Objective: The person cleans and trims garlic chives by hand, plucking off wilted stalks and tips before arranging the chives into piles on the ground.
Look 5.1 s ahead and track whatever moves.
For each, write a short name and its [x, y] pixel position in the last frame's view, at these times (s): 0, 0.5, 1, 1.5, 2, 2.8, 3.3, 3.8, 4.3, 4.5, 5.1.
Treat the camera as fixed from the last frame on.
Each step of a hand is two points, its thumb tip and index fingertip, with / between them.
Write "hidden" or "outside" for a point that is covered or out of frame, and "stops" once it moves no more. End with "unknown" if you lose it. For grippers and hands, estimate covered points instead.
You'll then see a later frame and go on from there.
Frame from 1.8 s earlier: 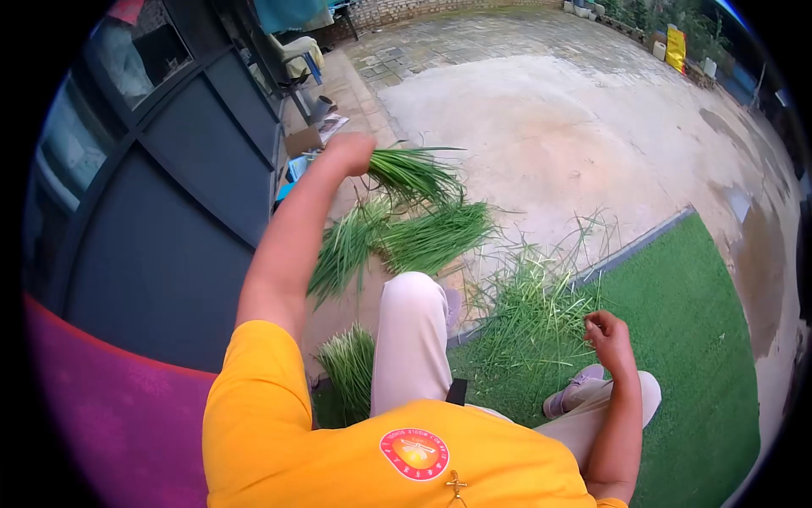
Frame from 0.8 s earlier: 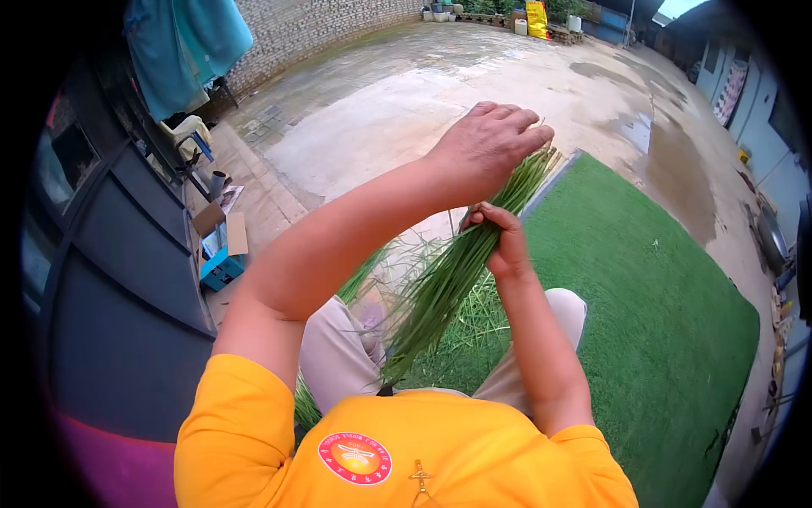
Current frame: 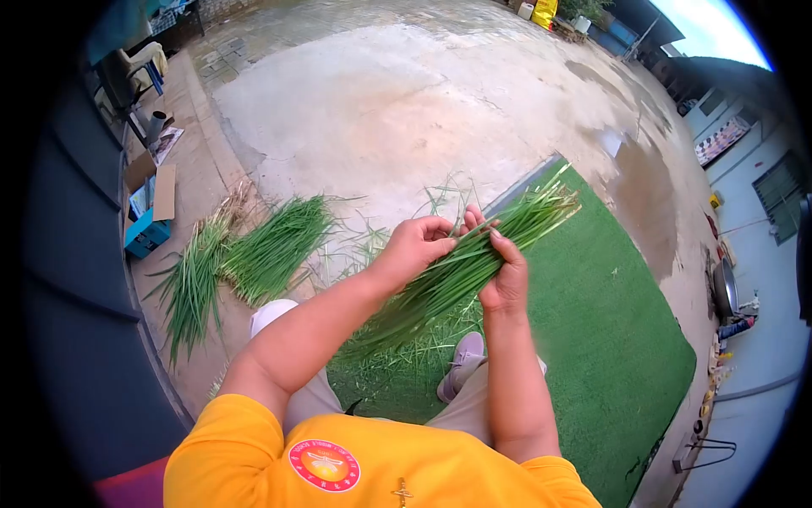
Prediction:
large bunch of garlic chives: [467, 264] [457, 280] [414, 266] [391, 245] [416, 276] [397, 265] [359, 256] [360, 258] [337, 245] [374, 269] [335, 230]
small bunch of garlic chive stalks: hidden hidden hidden hidden hidden [444, 243] [415, 220] [417, 236] [396, 217] [438, 251] [487, 239]
left hand: [453, 241]/[457, 237] [416, 216]/[418, 218] [406, 222]/[411, 222] [408, 219]/[418, 221] [431, 251]/[447, 249] [417, 256]/[419, 250] [376, 240]/[377, 239] [383, 246]/[385, 239] [361, 233]/[362, 228] [402, 267]/[408, 257] [359, 219]/[363, 215]
right hand: [491, 234]/[480, 213] [469, 258]/[464, 247] [398, 264]/[404, 250] [380, 268]/[397, 227] [486, 215]/[478, 212] [484, 221]/[481, 232] [466, 211]/[460, 222] [461, 220]/[450, 225] [511, 233]/[497, 234] [484, 231]/[469, 227] [599, 257]/[590, 247]

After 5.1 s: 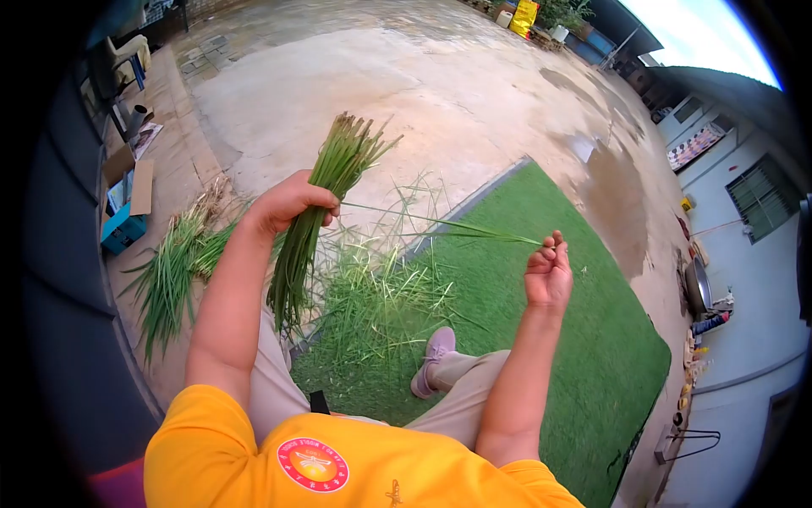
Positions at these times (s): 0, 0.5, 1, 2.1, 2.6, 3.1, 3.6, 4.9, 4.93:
large bunch of garlic chives: [312, 213] [336, 230] [376, 261] [336, 225] [262, 196] [353, 245] [358, 261] [331, 238] [332, 238]
small bunch of garlic chive stalks: [457, 227] [505, 270] [448, 283] [462, 279] [509, 292] [462, 293] [428, 287] [439, 284] [437, 284]
left hand: [335, 203]/[340, 200] [354, 214]/[365, 207] [396, 250]/[403, 245] [353, 212]/[361, 206] [250, 150]/[252, 150] [365, 228]/[382, 221] [376, 248]/[383, 243] [347, 249]/[358, 232] [348, 249]/[359, 233]
right hand: [566, 243]/[557, 234] [551, 236]/[535, 228] [474, 215]/[468, 220] [511, 218]/[502, 213] [588, 259]/[583, 253] [474, 222]/[469, 218] [457, 216]/[451, 221] [423, 235]/[415, 225] [424, 237]/[415, 226]

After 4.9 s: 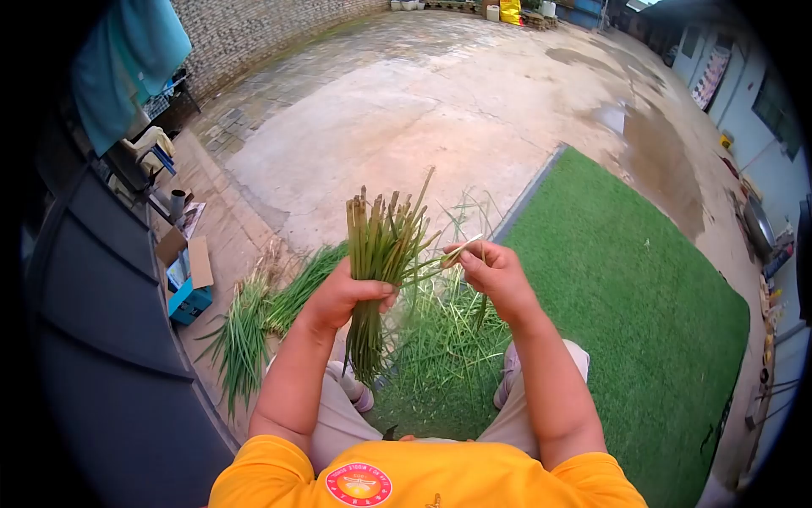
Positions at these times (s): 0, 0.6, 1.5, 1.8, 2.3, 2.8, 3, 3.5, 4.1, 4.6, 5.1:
large bunch of garlic chives: [373, 282] [383, 283] [374, 272] [363, 259] [401, 296] [397, 296] [391, 293] [409, 300] [408, 299] [399, 294] [408, 296]
small bunch of garlic chive stalks: [483, 302] [485, 307] [461, 280] [483, 303] [488, 299] [495, 294] [514, 284] hidden hidden [478, 309] [479, 311]
left hand: [390, 288]/[397, 271] [399, 290]/[405, 276] [375, 235]/[378, 240] [362, 232]/[367, 236] [415, 283]/[425, 272] [413, 285]/[419, 282] [407, 286]/[415, 282] [425, 295]/[437, 279] [426, 291]/[436, 281] [418, 292]/[428, 285] [427, 296]/[437, 286]
right hand: [460, 260]/[451, 251] [469, 254]/[466, 267] [487, 249]/[488, 265] [502, 278]/[510, 278] [440, 260]/[439, 259] [492, 233]/[490, 238] [530, 223]/[527, 226] [464, 259]/[469, 249] [524, 226]/[513, 234] [457, 258]/[453, 254] [491, 247]/[492, 250]

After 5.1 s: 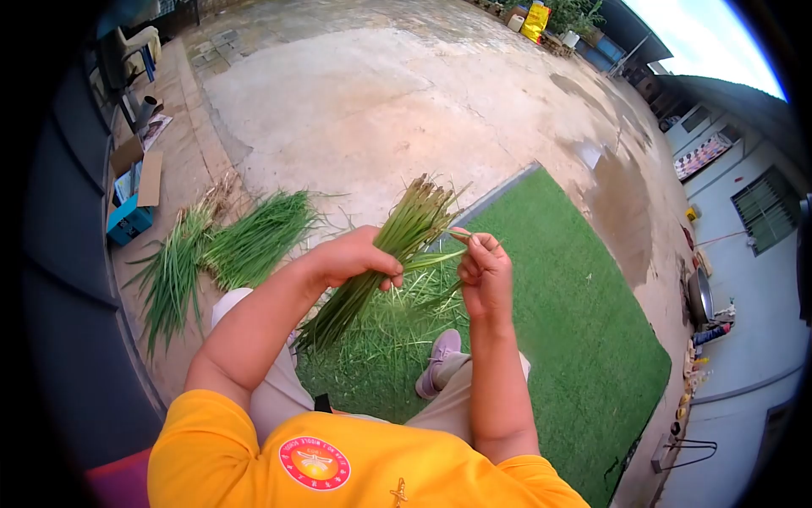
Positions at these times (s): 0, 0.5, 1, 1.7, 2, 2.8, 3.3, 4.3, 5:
large bunch of garlic chives: [378, 264] [374, 260] [383, 268] [387, 266] [388, 272] [335, 221] [376, 247] [408, 256] [399, 266]
small bunch of garlic chive stalks: [445, 296] [460, 296] [435, 287] [434, 287] [432, 290] [480, 259] [450, 280] [437, 284] [436, 306]
left hand: [399, 269]/[409, 261] [394, 247]/[407, 241] [403, 258]/[416, 246] [408, 255]/[420, 249] [408, 265]/[422, 251] [341, 191]/[359, 192] [403, 232]/[405, 224] [437, 262]/[443, 235] [424, 269]/[438, 244]
right hand: [473, 238]/[473, 241] [468, 233]/[460, 226] [464, 229]/[455, 232] [471, 228]/[459, 222] [469, 227]/[454, 221] [548, 233]/[538, 233] [502, 234]/[492, 241] [464, 233]/[461, 238] [432, 256]/[433, 257]

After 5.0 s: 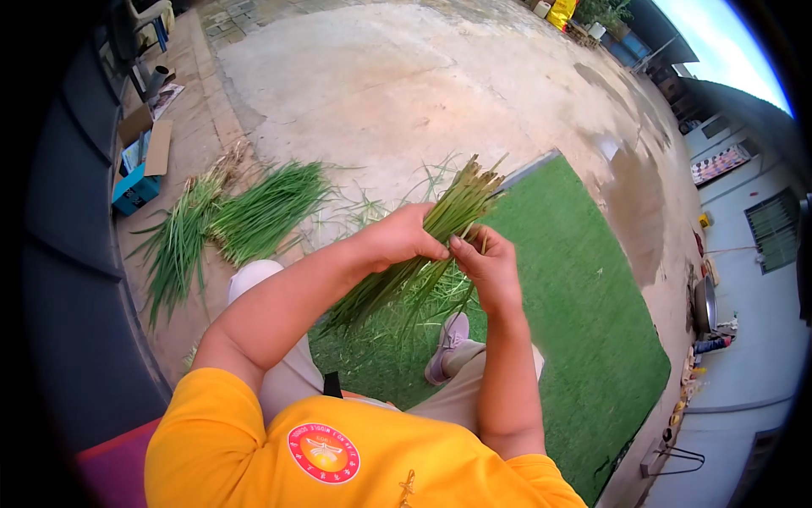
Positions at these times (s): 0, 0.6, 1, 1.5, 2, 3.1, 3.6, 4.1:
large bunch of garlic chives: [419, 248] [373, 210] [341, 192] [393, 223] [408, 247] [412, 246] [395, 246] [397, 248]
small bunch of garlic chive stalks: [454, 292] [468, 271] [517, 262] [486, 285] [495, 281] hidden [522, 236] [494, 283]
left hand: [445, 253]/[461, 227] [403, 200]/[407, 188] [363, 169]/[371, 163] [415, 216]/[427, 204] [432, 244]/[438, 236] [433, 256]/[437, 242] [418, 245]/[424, 236] [423, 250]/[428, 240]
right hand: [454, 240]/[455, 241] [497, 230]/[485, 237] [592, 236]/[584, 228] [502, 211]/[497, 208] [523, 215]/[520, 217] [464, 232]/[474, 231] [503, 220]/[505, 226] [529, 212]/[514, 215]

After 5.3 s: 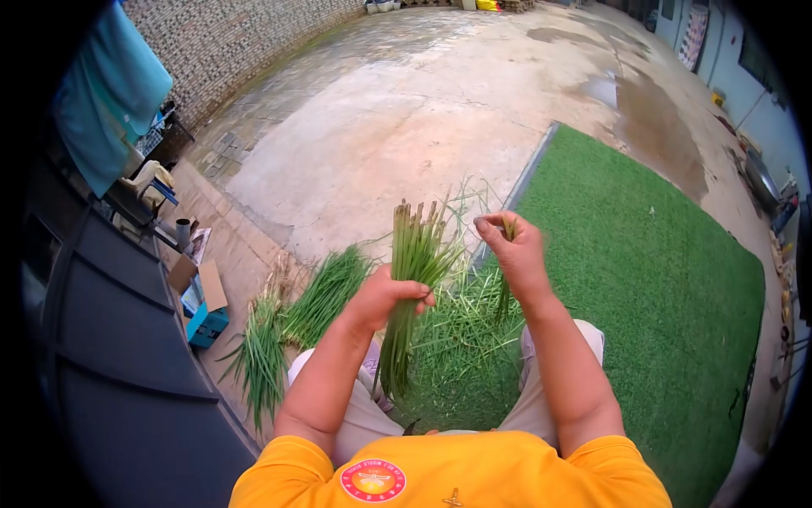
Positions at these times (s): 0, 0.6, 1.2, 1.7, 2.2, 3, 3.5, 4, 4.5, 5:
large bunch of garlic chives: [405, 295] [421, 297] [414, 302] [417, 291] [410, 282] [344, 268] [402, 284] [419, 290] stops
small bunch of garlic chive stalks: [505, 290] [469, 302] [500, 295] [479, 287] [482, 305] [539, 275] [471, 284] [477, 294] [483, 271] [485, 296]
left hand: [424, 286]/[432, 277] [442, 287]/[445, 281] [433, 287]/[437, 282] [440, 277]/[441, 272] [431, 282]/[432, 265] [354, 248]/[354, 241] [420, 277]/[426, 266] [438, 286]/[444, 275] [440, 280]/[443, 267] [447, 289]/[450, 276]
right hand: [484, 218]/[483, 222] [469, 233]/[463, 235] [469, 234]/[474, 223] [495, 212]/[487, 220] [453, 243]/[457, 252] [555, 203]/[550, 216] [464, 227]/[466, 223] [462, 236]/[463, 226] [486, 217]/[482, 214] [465, 231]/[468, 230]

